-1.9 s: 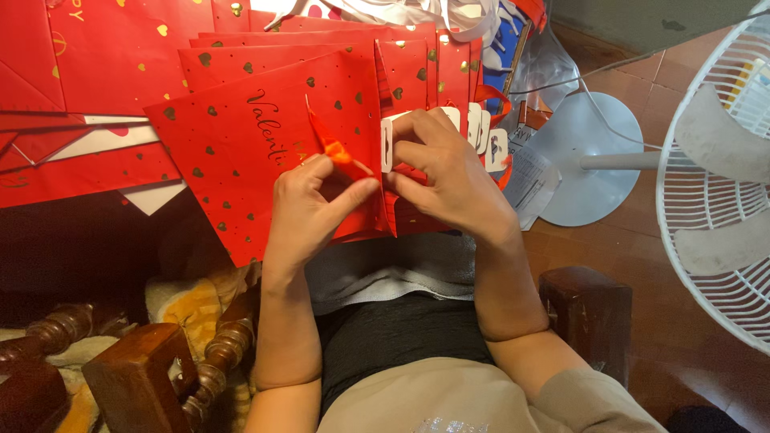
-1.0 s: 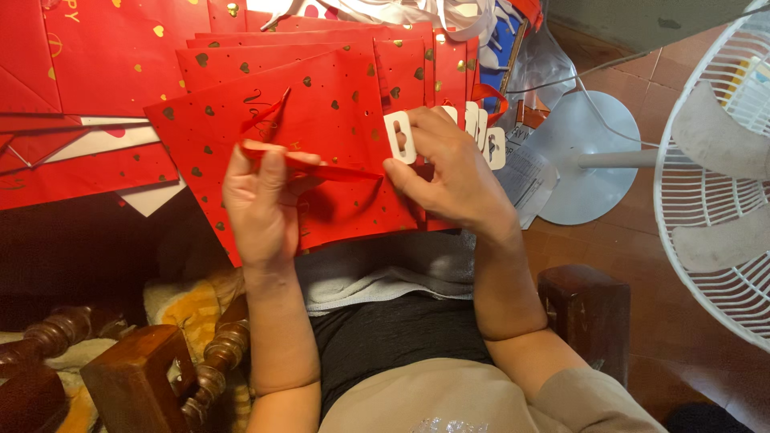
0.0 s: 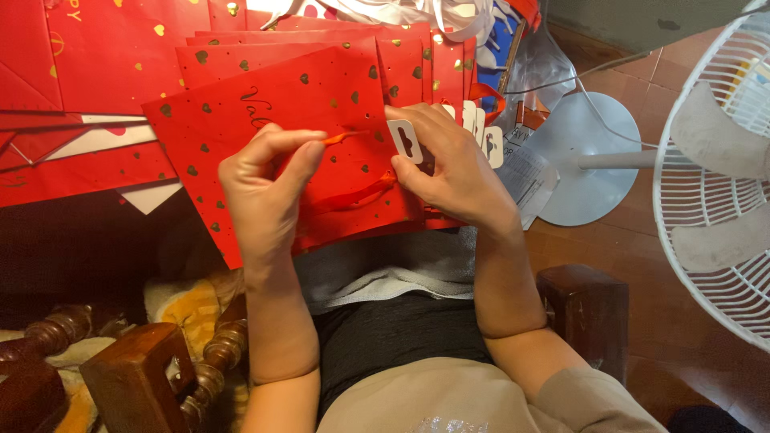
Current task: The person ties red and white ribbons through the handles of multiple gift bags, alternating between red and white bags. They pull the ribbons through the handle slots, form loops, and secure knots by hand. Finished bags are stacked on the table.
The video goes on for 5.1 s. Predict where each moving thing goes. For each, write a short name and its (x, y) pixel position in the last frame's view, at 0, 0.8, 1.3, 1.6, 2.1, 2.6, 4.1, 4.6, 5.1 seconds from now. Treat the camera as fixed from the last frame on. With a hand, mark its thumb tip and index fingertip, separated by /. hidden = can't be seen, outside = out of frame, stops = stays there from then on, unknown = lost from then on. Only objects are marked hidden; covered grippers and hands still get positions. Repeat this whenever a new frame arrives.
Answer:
red Valentine's Day gift bag with dark gold hearts: (286, 149) (313, 142) (314, 145) (313, 144) (312, 145) (311, 146) (307, 146) (309, 148) (316, 148)
red satin ribbon: (315, 202) (340, 195) (345, 199) (352, 200) (359, 198) (363, 200) (373, 198) (354, 142) (373, 126)
left hand: (321, 143)/(319, 134) (352, 123)/(352, 119) (350, 123)/(350, 119) (355, 129)/(355, 125) (359, 118)/(359, 119) (360, 113)/(358, 119) (380, 128)/(382, 115) (373, 131)/(354, 125) (364, 115)/(356, 128)
right hand: (398, 160)/(388, 109) (421, 157)/(413, 110) (420, 160)/(410, 113) (420, 158)/(410, 113) (418, 162)/(407, 97) (436, 153)/(404, 108) (408, 125)/(407, 106) (428, 89)/(425, 88) (502, 64)/(488, 59)

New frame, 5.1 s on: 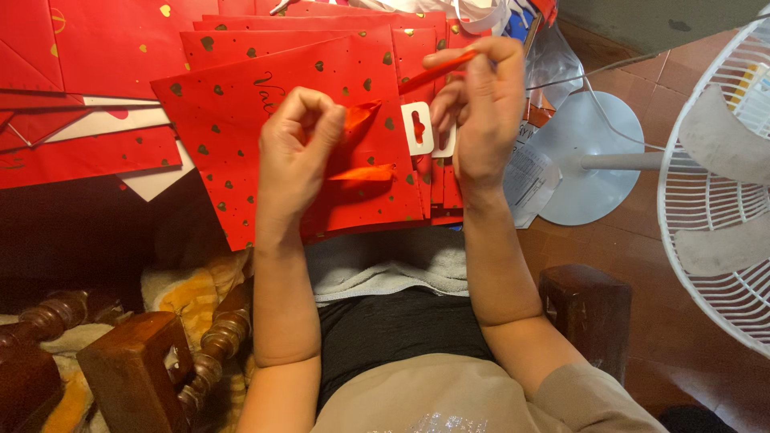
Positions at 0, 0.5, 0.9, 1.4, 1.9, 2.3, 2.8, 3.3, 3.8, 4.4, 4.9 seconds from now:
red satin ribbon: (351, 118) (321, 117) (358, 136) (374, 118) (395, 93) (395, 86) (397, 65) (398, 64) (363, 105) (459, 80) (489, 78)
left hand: (342, 106)/(334, 119) (254, 81)/(277, 100) (278, 107)/(303, 121) (359, 118)/(347, 93) (389, 119)/(391, 88) (392, 119)/(389, 84) (405, 118)/(404, 78) (383, 160)/(367, 125) (344, 124)/(332, 88) (322, 121)/(327, 87) (366, 121)/(361, 94)
right hand: (485, 58)/(472, 52) (503, 57)/(488, 51) (491, 59)/(482, 50) (444, 68)/(448, 68) (403, 88)/(404, 85) (406, 91)/(407, 86) (410, 83)/(413, 80) (413, 80)/(419, 74) (429, 74)/(435, 71) (605, 67)/(591, 62) (646, 81)/(629, 73)

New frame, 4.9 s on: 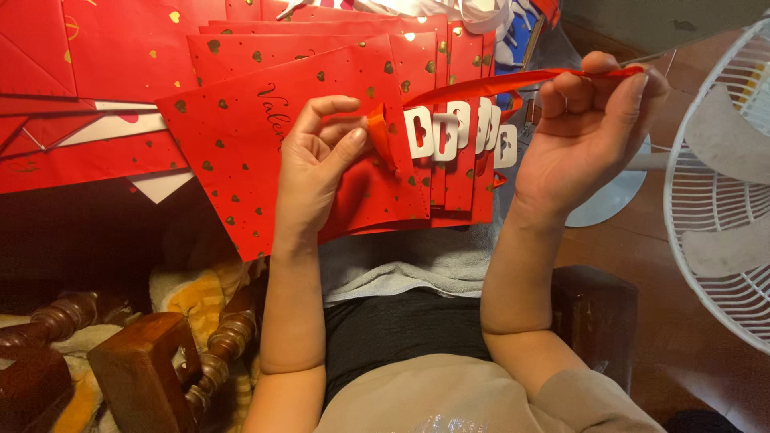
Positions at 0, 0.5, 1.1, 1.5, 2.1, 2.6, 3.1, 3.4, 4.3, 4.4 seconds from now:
red Valentine's Day gift bag with dark gold hearts: (294, 142) (295, 143) (293, 146) (291, 148) (272, 153) (313, 110) (313, 103) (303, 91) (348, 93) (357, 75)
red satin ribbon: (481, 87) (484, 86) (486, 88) (526, 89) (490, 86) (452, 82) stops
left hand: (361, 130)/(356, 103) (388, 135)/(371, 105) (385, 132)/(376, 113) (444, 167)/(386, 97) (377, 162)/(364, 122) (437, 162)/(407, 100) (414, 161)/(415, 114) (292, 153)/(297, 145) (420, 216)/(415, 150) (434, 192)/(421, 131)
right hand: (641, 86)/(625, 78) (639, 93)/(619, 91) (639, 96)/(621, 91) (710, 118)/(694, 106) (413, 164)/(382, 92) (469, 127)/(467, 94) (538, 98)/(524, 75) (460, 115)/(481, 61) (385, 141)/(372, 97) (355, 136)/(351, 84)

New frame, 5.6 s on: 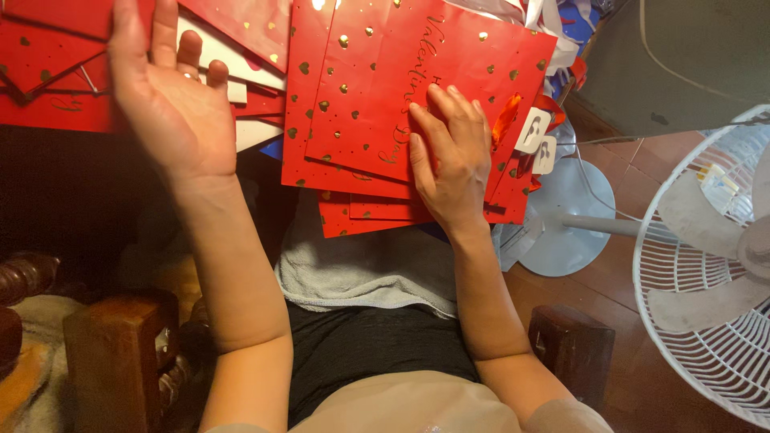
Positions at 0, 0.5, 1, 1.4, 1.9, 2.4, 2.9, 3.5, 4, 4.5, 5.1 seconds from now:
red Valentine's Day gift bag with dark gold hearts: (423, 94) (504, 93) stops
red HAPPY gift bag with barcode label: (205, 18) outside (195, 15) (375, 80) (347, 106) stops
left hand: (126, 30)/outside (210, 1)/(217, 20) (232, 58)/(223, 77) (416, 210)/(420, 224) (470, 154)/(445, 82) (471, 152)/(444, 83) (473, 150)/(447, 84) (471, 153)/(450, 86) (469, 153)/(450, 87) (468, 157)/(451, 94) (428, 140)/(426, 115)
right hand: (413, 135)/(416, 105) (411, 141)/(414, 112) (411, 142)/(420, 108) (485, 147)/(515, 109) (487, 113)/(508, 70) unknown

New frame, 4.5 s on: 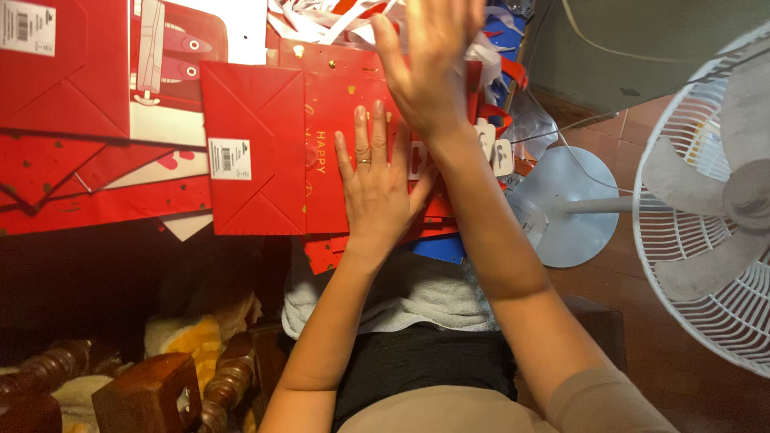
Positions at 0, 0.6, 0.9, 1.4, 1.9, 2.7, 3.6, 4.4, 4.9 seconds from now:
red satin ribbon: hidden (385, 110) (339, 148) (385, 180) (386, 197) (392, 203) (432, 198) (442, 219) (408, 174)
left hand: (434, 167)/(402, 114) (384, 161)/(378, 139) (341, 151)/(323, 137) (378, 204)/(369, 202) (406, 218)/(390, 228) (409, 223)/(397, 228) (421, 221)/(419, 203) (387, 196)/(380, 162) (392, 169)/(391, 160)
right hand: (383, 34)/outside (388, 230)/(405, 175) (385, 251)/(379, 210) (426, 194)/(403, 201) (419, 209)/(405, 183) (442, 206)/(403, 184) (446, 203)/(445, 193) (459, 163)/(455, 151) (417, 177)/(423, 172)

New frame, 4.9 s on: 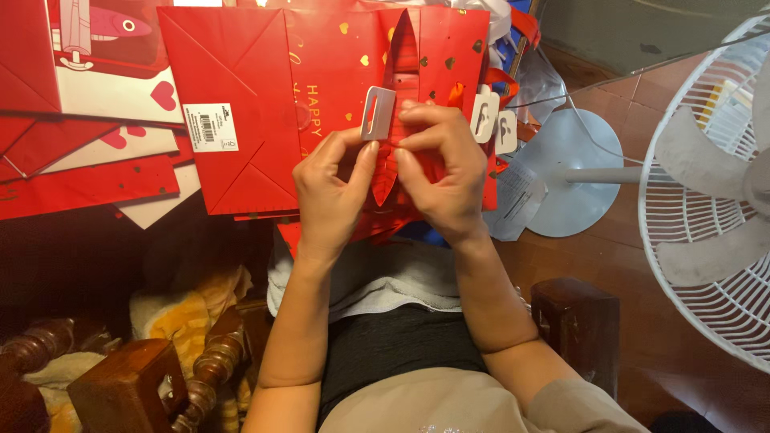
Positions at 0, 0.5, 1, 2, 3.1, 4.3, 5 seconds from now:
red satin ribbon: (392, 150) (392, 155) (382, 145) (355, 133) (327, 134) (319, 142) (328, 148)
left hand: (374, 144)/(374, 133) (373, 146)/(373, 130) (373, 146)/(377, 141) (363, 144)/(337, 104) (356, 148)/(335, 117) (356, 147)/(339, 122) (366, 152)/(352, 115)
right hand: (403, 153)/(410, 148) (397, 156)/(407, 155) (395, 155)/(399, 140) (401, 160)/(396, 131) (378, 164)/(382, 145) (386, 147)/(375, 128) (386, 157)/(386, 135)

